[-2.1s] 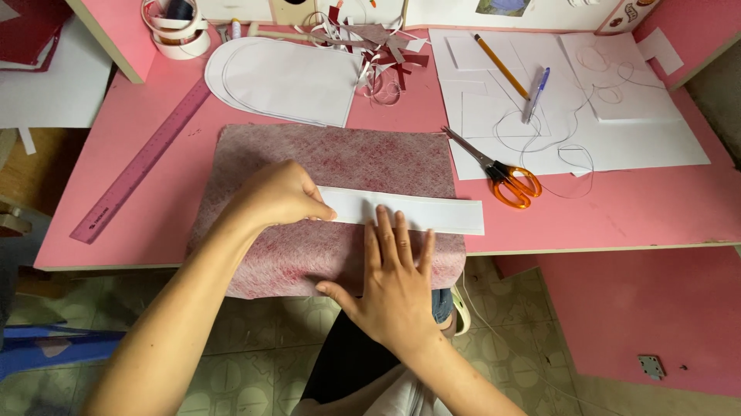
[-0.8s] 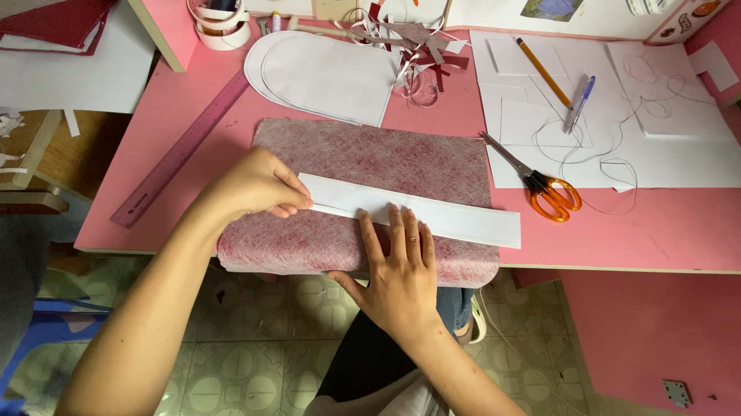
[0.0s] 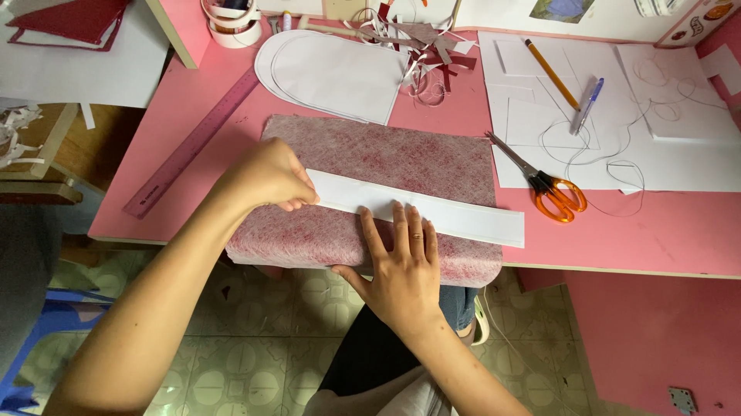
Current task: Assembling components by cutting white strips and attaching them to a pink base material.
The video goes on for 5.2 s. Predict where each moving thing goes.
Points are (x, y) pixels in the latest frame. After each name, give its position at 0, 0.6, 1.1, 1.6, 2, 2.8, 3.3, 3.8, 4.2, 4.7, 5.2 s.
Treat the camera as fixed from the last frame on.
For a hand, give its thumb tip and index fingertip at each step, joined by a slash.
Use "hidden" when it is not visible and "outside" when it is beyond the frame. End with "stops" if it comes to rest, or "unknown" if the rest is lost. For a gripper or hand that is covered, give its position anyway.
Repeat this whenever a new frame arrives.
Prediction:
long white paper strip: (413, 210) (415, 208) (408, 207) (430, 211) (511, 215) (475, 215) (399, 159) (410, 142) stops
left hand: (314, 202)/(314, 192) (358, 204)/(345, 139) (294, 190)/(266, 116) (386, 222)/(372, 161) (378, 219)/(374, 176) (398, 226)/(394, 187) (398, 147)/(410, 140) (498, 190)/(500, 180) (502, 187)/(504, 179) (494, 189)/(499, 177) (490, 186)/(498, 176)
right hand: (333, 269)/(365, 208) (333, 269)/(368, 206) (338, 270)/(368, 208) (356, 277)/(387, 214) (443, 271)/(477, 215) (538, 242)/(568, 214) (488, 185)/(489, 171) (497, 190)/(487, 181) (493, 195)/(483, 184) (489, 194)/(482, 185) (484, 198)/(484, 187)

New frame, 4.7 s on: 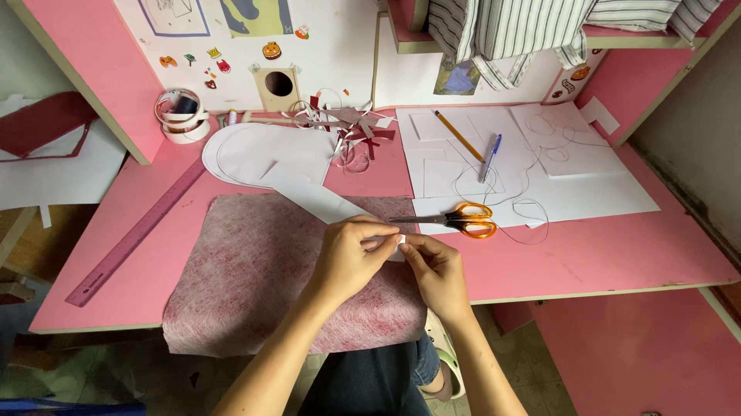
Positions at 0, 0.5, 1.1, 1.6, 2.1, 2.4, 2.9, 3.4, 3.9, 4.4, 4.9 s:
long white paper strip: (330, 207) (328, 205) (328, 204) (326, 206) (306, 246) (304, 248) (298, 251) (307, 231) (312, 228) (310, 233) (300, 257)
left hand: (399, 238)/(402, 227) (395, 236)/(401, 227) (398, 239)/(399, 232) (393, 241)/(399, 232) (388, 247)/(397, 239) (387, 252)/(395, 241) (379, 245)/(385, 238) (394, 241)/(399, 236) (394, 242)/(400, 235) (390, 245)/(398, 237) (390, 254)/(401, 242)

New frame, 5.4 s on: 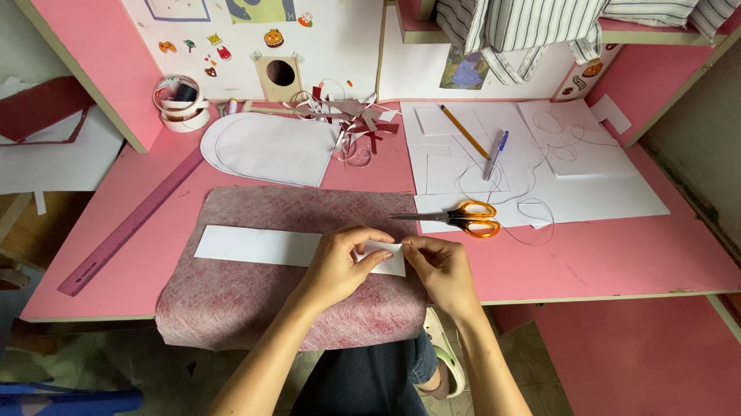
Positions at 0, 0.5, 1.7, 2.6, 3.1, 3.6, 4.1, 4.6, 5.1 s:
long white paper strip: (299, 248) (300, 237) (343, 199) (341, 200) (341, 199) (342, 199) (341, 199) (320, 203) (328, 221)
thin white tape backing strip: hidden hidden hidden hidden hidden hidden hidden (388, 244) (362, 225)
left hand: (387, 254)/(394, 239) (391, 250)/(396, 247) (390, 256)/(395, 243) (388, 251)/(388, 240) (388, 252)/(388, 244) (387, 250)/(389, 243) (387, 250)/(387, 246) (386, 248)/(387, 247) (347, 232)/(348, 229)
right hand: (405, 249)/(397, 246) (404, 245)/(396, 245) (399, 249)/(392, 249) (395, 249)/(389, 248) (395, 249)/(390, 248) (394, 251)/(389, 247) (400, 248)/(393, 246) (392, 251)/(391, 244) (421, 240)/(417, 238)

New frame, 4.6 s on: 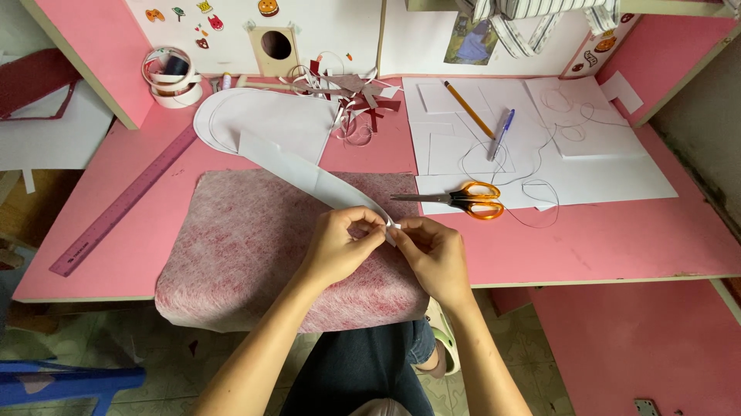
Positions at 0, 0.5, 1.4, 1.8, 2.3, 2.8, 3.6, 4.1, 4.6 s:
long white paper strip: (317, 181) (326, 201) (348, 214) (348, 209) (345, 215) (353, 211) (349, 212) stops
thin white tape backing strip: (388, 225) (361, 205) (11, 190) (322, 252) (356, 249) (360, 246) (361, 244) (358, 244) (403, 232)
left hand: (386, 229)/(387, 228) (345, 213)/(346, 209) (11, 107)/outside (416, 250)/(421, 247) (439, 248)/(440, 247) (434, 254)/(432, 263) (430, 254)/(430, 261) (429, 253)/(427, 255) (425, 249)/(425, 249)
right hand: (391, 232)/(390, 225) (421, 221)/(418, 219) (448, 225)/(466, 215) (444, 232)/(462, 212) (439, 239)/(460, 223) (443, 255)/(491, 182) (443, 258)/(494, 183) stops

